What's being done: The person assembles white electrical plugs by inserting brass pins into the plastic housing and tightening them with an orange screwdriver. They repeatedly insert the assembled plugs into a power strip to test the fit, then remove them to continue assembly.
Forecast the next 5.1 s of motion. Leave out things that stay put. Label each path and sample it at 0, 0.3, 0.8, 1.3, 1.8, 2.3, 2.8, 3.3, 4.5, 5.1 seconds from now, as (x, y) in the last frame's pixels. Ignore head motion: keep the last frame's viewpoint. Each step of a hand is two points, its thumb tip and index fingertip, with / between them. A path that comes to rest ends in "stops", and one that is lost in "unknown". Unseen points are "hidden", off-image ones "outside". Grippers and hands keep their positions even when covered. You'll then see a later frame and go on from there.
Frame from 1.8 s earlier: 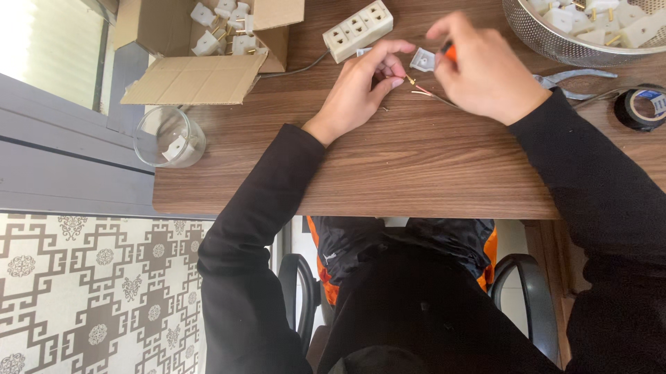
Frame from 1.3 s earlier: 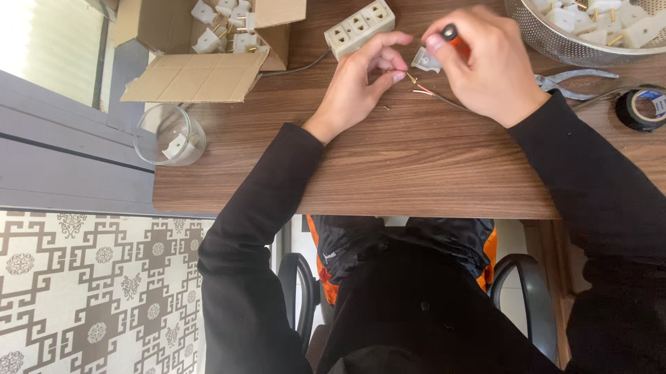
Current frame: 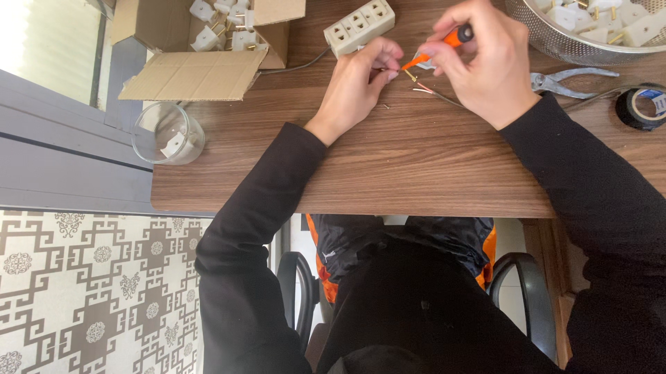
orange screwdriver: (437, 49) (433, 49) (426, 41) (425, 43) (424, 38) (424, 40) (415, 51) (416, 48) (463, 29) (463, 35)
brown cable with stripped ends: (445, 99) (445, 98) (438, 95) (451, 100) (453, 100) (454, 102) (426, 90) (425, 90) (460, 104) (459, 102)
left hand: (393, 73)/(400, 60) (393, 81)/(394, 76) (396, 80)/(398, 70) (395, 79)/(400, 71) (395, 79)/(399, 70) (397, 82)/(400, 67) (398, 81)/(400, 69) (396, 80)/(397, 71) (399, 60)/(396, 51) (414, 82)/(414, 77)
right hand: (420, 40)/(443, 34) (430, 31)/(437, 39) (420, 37)/(425, 16) (429, 24)/(422, 9) (412, 24)/(430, 18) (426, 29)/(433, 27) (416, 52)/(422, 39) (406, 40)/(425, 31) (471, 2)/(481, 5) (459, 11)/(472, 15)

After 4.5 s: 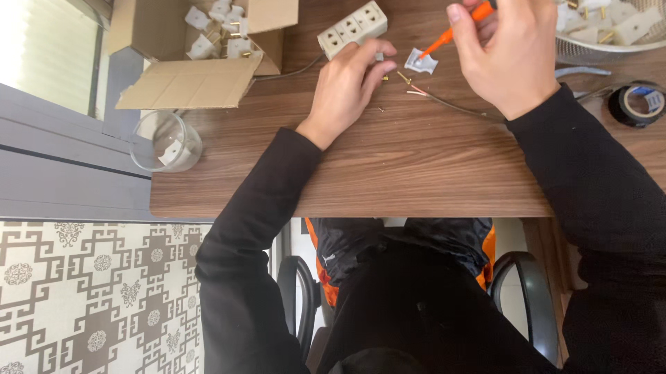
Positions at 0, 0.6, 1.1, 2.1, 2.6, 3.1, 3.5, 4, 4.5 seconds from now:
orange screwdriver: (454, 32) (453, 38) (441, 48) (427, 61) (432, 57) (431, 55) (429, 60) (430, 58) (428, 54)
brown cable with stripped ends: (453, 106) (452, 103) (449, 100) (437, 94) (443, 95) (432, 90) (436, 92) (437, 93) (440, 95)
left hand: (392, 64)/(389, 55) (407, 85)/(407, 80) (403, 82)/(399, 83) (397, 81)/(396, 85) (396, 81)/(396, 81) (397, 80)/(395, 84) (395, 82)/(394, 85) (391, 89)/(391, 83) (394, 88)/(391, 83)
right hand: (460, 6)/(470, 9) (449, 14)/(462, 19) (440, 26)/(454, 29) (416, 61)/(433, 48) (427, 55)/(439, 48) (442, 50)/(442, 28) (439, 42)/(445, 40) (434, 47)/(442, 24) (436, 27)/(431, 14)

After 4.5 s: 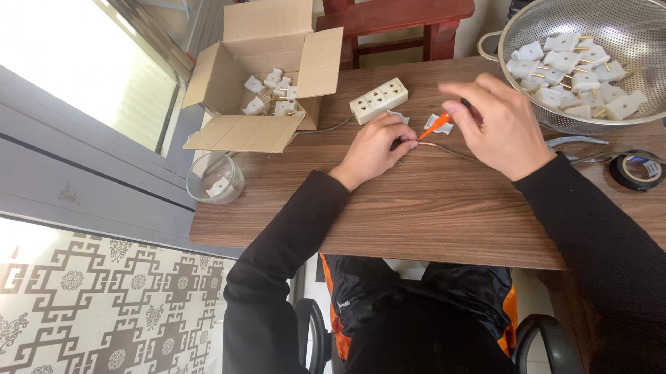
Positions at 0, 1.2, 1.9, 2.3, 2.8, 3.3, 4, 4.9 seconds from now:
orange screwdriver: (442, 119) (444, 136) (446, 139) (475, 100) (457, 109) (444, 120) (444, 121) (425, 114)
brown cable with stripped ends: (454, 153) (424, 141) (429, 147) (458, 157) stops
left hand: (414, 145)/(411, 141) (413, 140)/(411, 137) (416, 138)/(413, 141) (415, 140)/(414, 142) (410, 130)/(412, 132) (412, 137)/(412, 137) stops
right hand: (448, 100)/(444, 90) (441, 140)/(441, 137) (443, 146)/(439, 144) (451, 95)/(467, 107) (461, 92)/(470, 101) (437, 111)/(445, 113) (441, 112)/(446, 113) (431, 104)/(420, 97)

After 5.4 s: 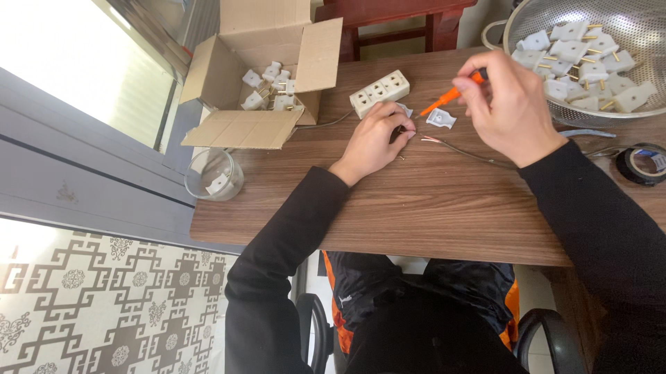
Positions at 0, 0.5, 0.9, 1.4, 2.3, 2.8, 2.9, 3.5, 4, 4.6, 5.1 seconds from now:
orange screwdriver: (452, 95) (448, 108) (443, 114) (442, 115) (426, 109) stops
right hand: (461, 76)/(467, 77) (452, 94)/(462, 94) (450, 100)/(458, 101) (448, 105)/(453, 102) (432, 101)/(437, 101) (408, 96)/(439, 91) (424, 93)/(428, 95) (409, 98)/(443, 88) (411, 101)/(441, 92) (411, 101)/(436, 94) (414, 98)/(436, 84)

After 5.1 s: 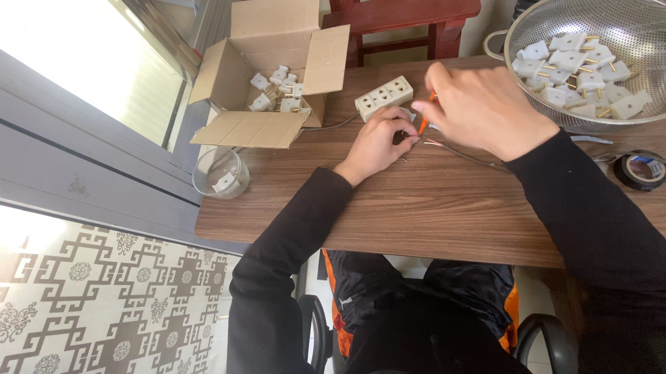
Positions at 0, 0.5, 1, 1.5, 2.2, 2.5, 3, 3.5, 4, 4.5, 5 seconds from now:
orange screwdriver: (429, 111) (429, 112) (429, 111) (430, 111) (435, 97) (458, 69) (458, 71) (457, 72) (458, 71) (466, 89) (472, 102)
left hand: (416, 138)/(415, 137) (416, 138)/(416, 136) (416, 138)/(415, 137) (416, 139)/(415, 137) (414, 139)/(414, 138) (414, 140)/(412, 138) (413, 129)/(402, 134) (404, 110)/(386, 127) (388, 121)/(395, 106) (413, 119)/(394, 131) (418, 131)/(424, 116)
right hand: (419, 102)/(441, 89) (432, 108)/(436, 94) (437, 99)/(434, 95) (420, 106)/(443, 96) (426, 85)/(442, 89) (455, 51)/(472, 48) (452, 52)/(472, 53) (451, 55)/(471, 54) (452, 55)/(470, 56) (467, 93)/(484, 94) (477, 126)/(491, 117)

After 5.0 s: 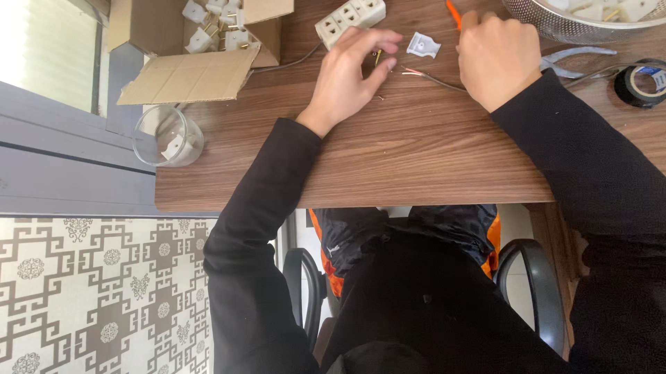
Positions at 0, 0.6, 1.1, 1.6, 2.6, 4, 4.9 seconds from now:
brown cable with stripped ends: (445, 84) (403, 74) (408, 76) (406, 69) (405, 80) (592, 86) (584, 88)
left hand: (392, 60)/(398, 39) (357, 27)/(359, 30) (362, 33)/(364, 38) (395, 60)/(396, 54) (396, 70)/(399, 67) (376, 40)/(354, 58) (380, 90)/(381, 77)
right hand: (461, 46)/(477, 33) (407, 70)/(414, 69) (417, 73)/(420, 77) (415, 64)/(416, 62) (410, 78)/(415, 76) (437, 43)/(441, 44) (429, 44)/(428, 47)

